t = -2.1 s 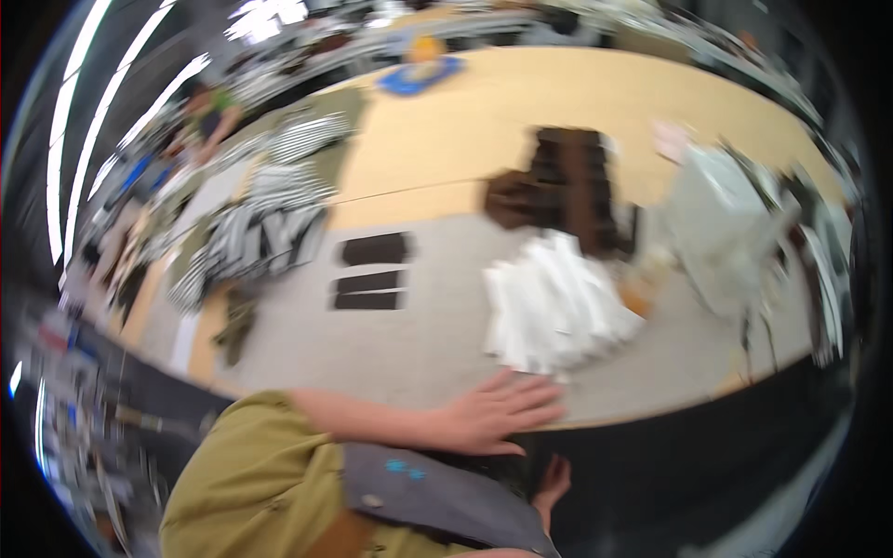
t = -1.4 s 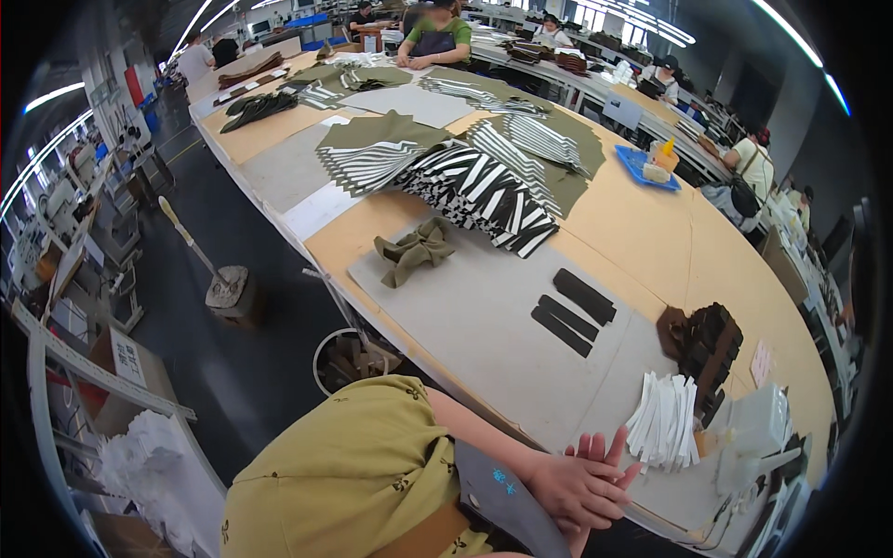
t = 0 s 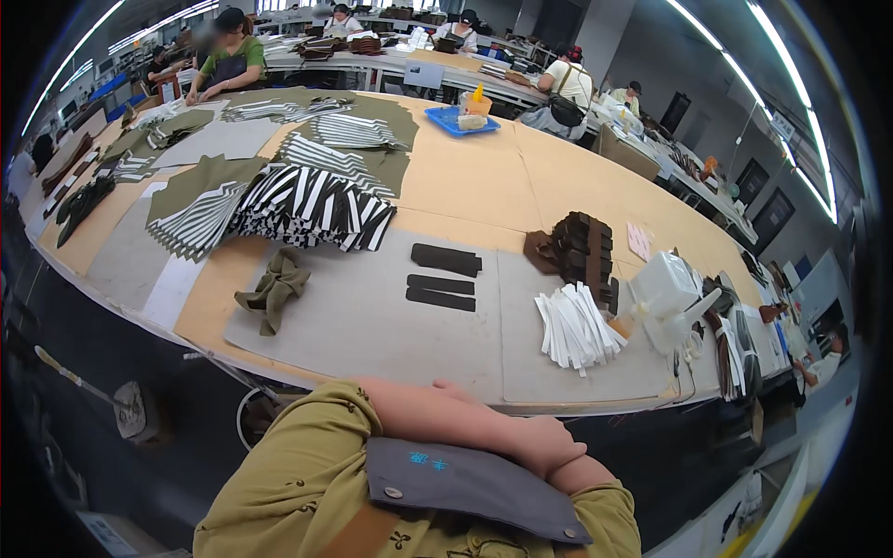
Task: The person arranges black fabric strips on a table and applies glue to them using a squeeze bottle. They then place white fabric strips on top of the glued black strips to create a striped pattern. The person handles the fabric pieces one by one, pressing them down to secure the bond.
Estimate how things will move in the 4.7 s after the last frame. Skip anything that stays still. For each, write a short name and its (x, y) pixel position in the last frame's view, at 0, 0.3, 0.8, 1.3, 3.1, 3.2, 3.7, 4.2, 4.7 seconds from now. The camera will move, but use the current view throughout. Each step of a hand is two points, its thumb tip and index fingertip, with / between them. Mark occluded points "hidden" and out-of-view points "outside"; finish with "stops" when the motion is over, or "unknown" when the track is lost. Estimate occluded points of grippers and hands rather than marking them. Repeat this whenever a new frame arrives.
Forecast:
black fabric strip: (441, 300) (441, 300) (441, 300) (441, 300) (441, 300) (441, 300) (436, 303) (438, 322) (433, 367)
left hand: (543, 479)/(573, 455) (598, 451)/(593, 477) (519, 462)/(533, 455) (421, 401)/(439, 394) (422, 325)/(437, 298) (412, 313)/(421, 289) (404, 308)/(406, 292) (412, 324)/(427, 305) (410, 372)/(417, 353)
right hand: (427, 413)/(422, 405) (397, 433)/(388, 424) (395, 434)/(384, 425) (402, 422)/(391, 411) (484, 342)/(482, 334) (480, 333)/(481, 323) (465, 315)/(474, 308) (461, 336)/(468, 330) (461, 375)/(463, 364)

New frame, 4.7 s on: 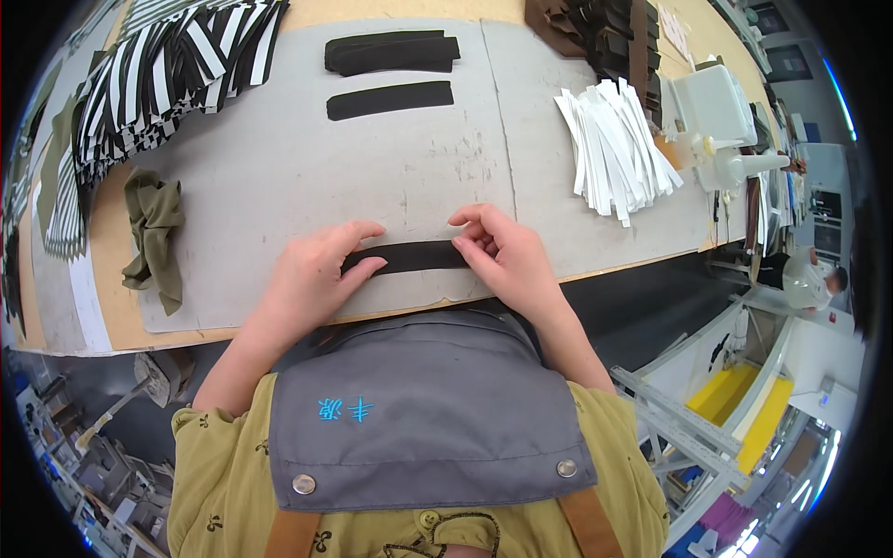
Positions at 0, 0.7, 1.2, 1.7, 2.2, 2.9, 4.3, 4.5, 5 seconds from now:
black fabric strip: (391, 99) (388, 101) (390, 163) (397, 200) (391, 196) (395, 176) (398, 174) (397, 184) (396, 190)
left hand: (376, 263)/(379, 230) (341, 116)/(338, 93) (340, 168)/(334, 164) (356, 211)/(346, 208) (352, 204)/(357, 191) (347, 226)/(338, 192) (337, 210)/(349, 165) (338, 223)/(351, 177) (338, 220)/(342, 172)
right hand: (457, 247)/(457, 226) (431, 102)/(435, 83) (441, 155)/(446, 153) (435, 203)/(443, 194) (431, 197)/(422, 185) (439, 169)/(449, 154) (451, 167)/(460, 154) (455, 179)/(463, 173) (445, 60)/(468, 41)

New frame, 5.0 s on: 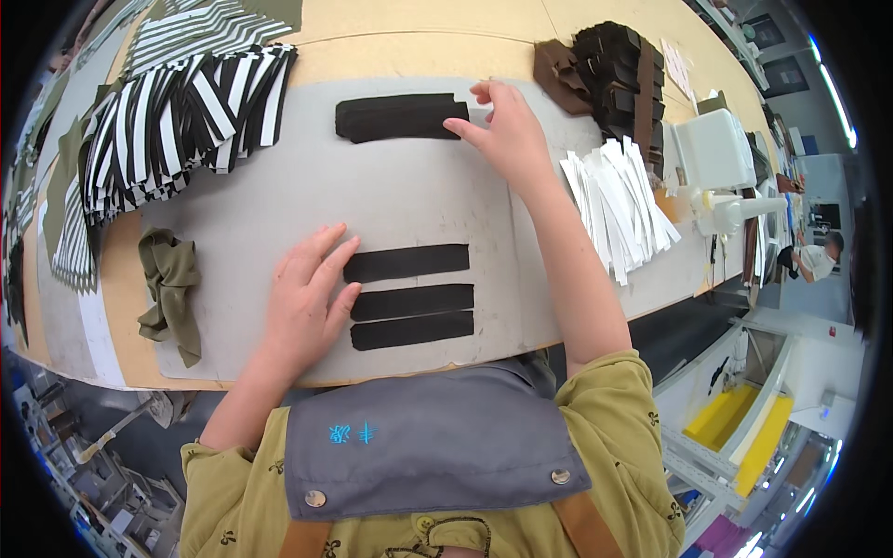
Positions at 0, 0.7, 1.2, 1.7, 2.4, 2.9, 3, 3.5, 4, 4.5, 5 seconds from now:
black fabric strip: (402, 117) (391, 198) (389, 200) (396, 205) (395, 234) (407, 224) (408, 222) (404, 217) (408, 221) stops
left hand: (350, 287)/(353, 242) (332, 269)/(338, 230) (340, 202)/(346, 170) (354, 218)/(349, 215) (376, 233)/(371, 231) (371, 229)/(364, 222) (370, 228)/(364, 216) (363, 225)/(364, 208) (367, 227)/(373, 207) (338, 229)/(337, 188) (333, 335)/(324, 308)
right hand: (454, 123)/(476, 102) (472, 208)/(453, 199) (489, 191)/(487, 184) (487, 191)/(485, 186) (414, 225)/(420, 218) (481, 166)/(475, 180) (480, 167)/(475, 180) (470, 176)/(472, 185) (468, 176)/(469, 184) (470, 177)/(473, 185) (482, 167)/(482, 178)

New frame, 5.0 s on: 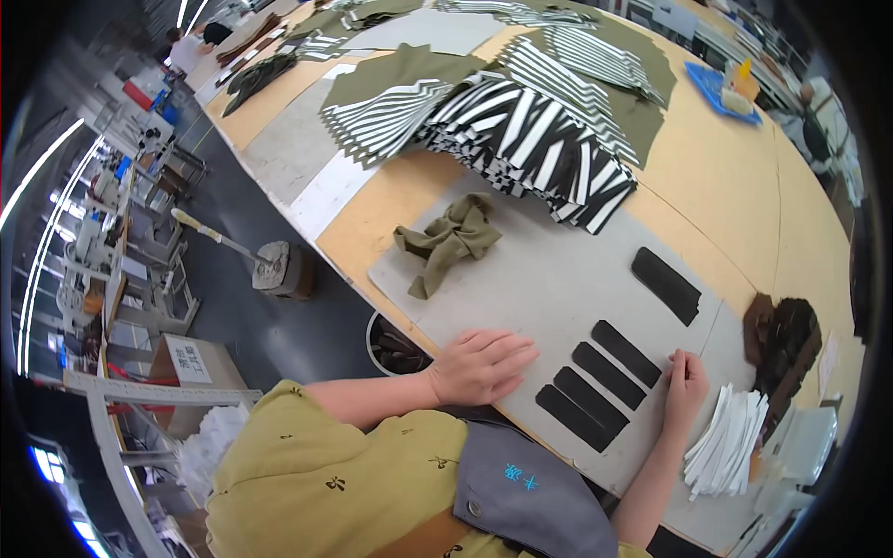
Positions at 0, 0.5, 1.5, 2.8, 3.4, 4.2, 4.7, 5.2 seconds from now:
squeeze bottle of amber glue: (760, 465) (760, 465) (760, 465) (760, 465) (762, 446) (675, 513) (647, 510) (662, 505)
left hand: (516, 373)/(537, 351) (528, 364)/(539, 341) (504, 383)/(537, 348) (510, 353)/(533, 332) (502, 346)/(521, 326) (509, 368)/(533, 347) (516, 432)/(556, 409) (541, 427)/(587, 399)
right hand: (681, 352)/(674, 360) (655, 474)/(658, 471) (595, 439)/(593, 444) (654, 556)/outside (760, 455)/(768, 440) (664, 522)/(700, 481) (631, 522)/(669, 478) (658, 527)/(681, 473)

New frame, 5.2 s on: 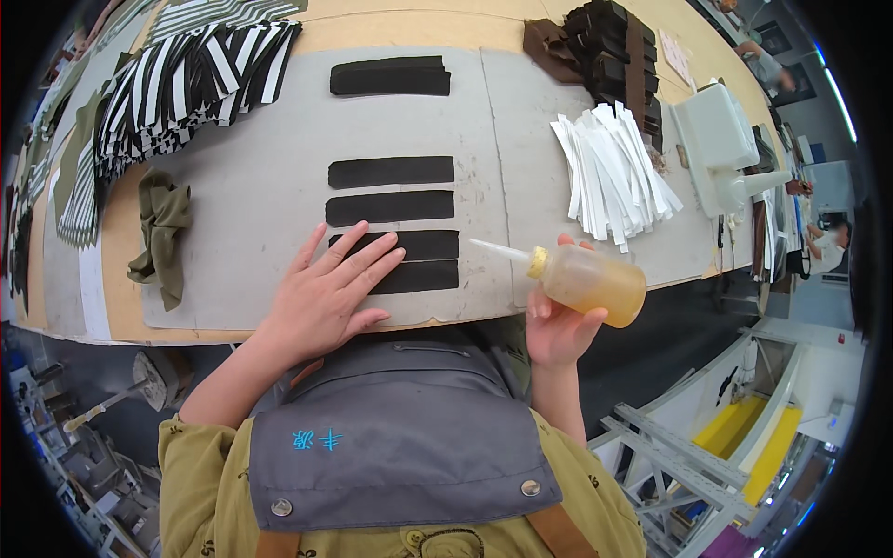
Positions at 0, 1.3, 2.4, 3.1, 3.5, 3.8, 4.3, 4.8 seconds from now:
squeeze bottle of amber glue: (593, 285) (562, 354) (582, 339) (570, 347) (567, 350) (567, 358) (563, 355) (553, 355)
left hand: (383, 315)/(397, 252) (321, 315)/(330, 282) (330, 320)/(336, 287) (328, 320)/(337, 290) unknown
right hand: (608, 315)/(583, 240) (550, 399)/(567, 294) (571, 385)/(589, 286) (555, 372)/(568, 296) (545, 380)/(565, 295) (546, 386)/(570, 297) (536, 373)/(561, 300) (525, 372)/(551, 298)

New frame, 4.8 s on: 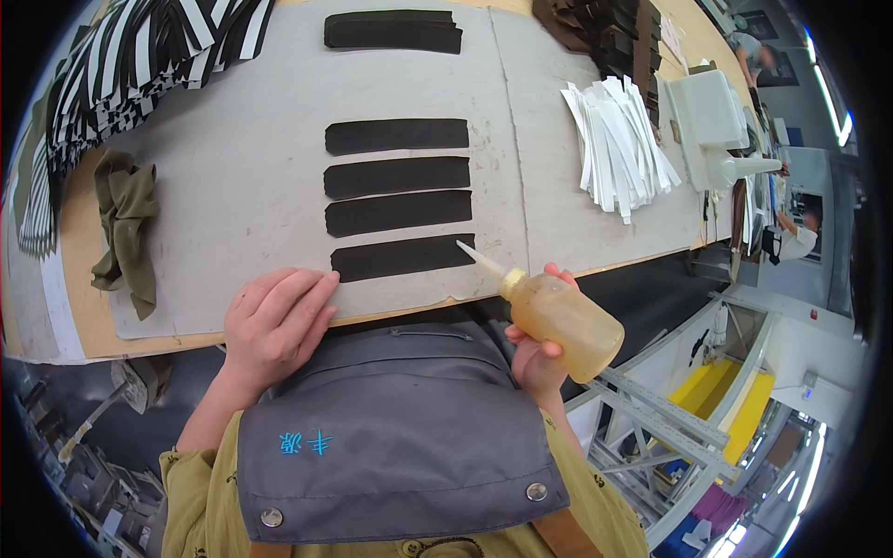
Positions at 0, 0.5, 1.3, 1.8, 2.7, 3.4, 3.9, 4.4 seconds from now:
squeeze bottle of amber glue: (567, 326) (538, 321) (475, 339) (579, 334) (519, 326) (590, 273) (580, 291) (544, 292)
left hand: (322, 304)/(332, 277) (325, 306)/(336, 279) (329, 306)/(338, 279) (320, 304)/(332, 283) (325, 306)/(337, 285) (314, 281)/(318, 233) (316, 273)/(323, 234) (316, 273)/(326, 234)
right hand: (553, 349)/(559, 268) (519, 353)/(522, 256) (420, 383)/(445, 267) (562, 359)/(573, 271) (484, 375)/(493, 256) (596, 303)/(572, 220) (561, 309)/(575, 233) (517, 323)/(540, 227)

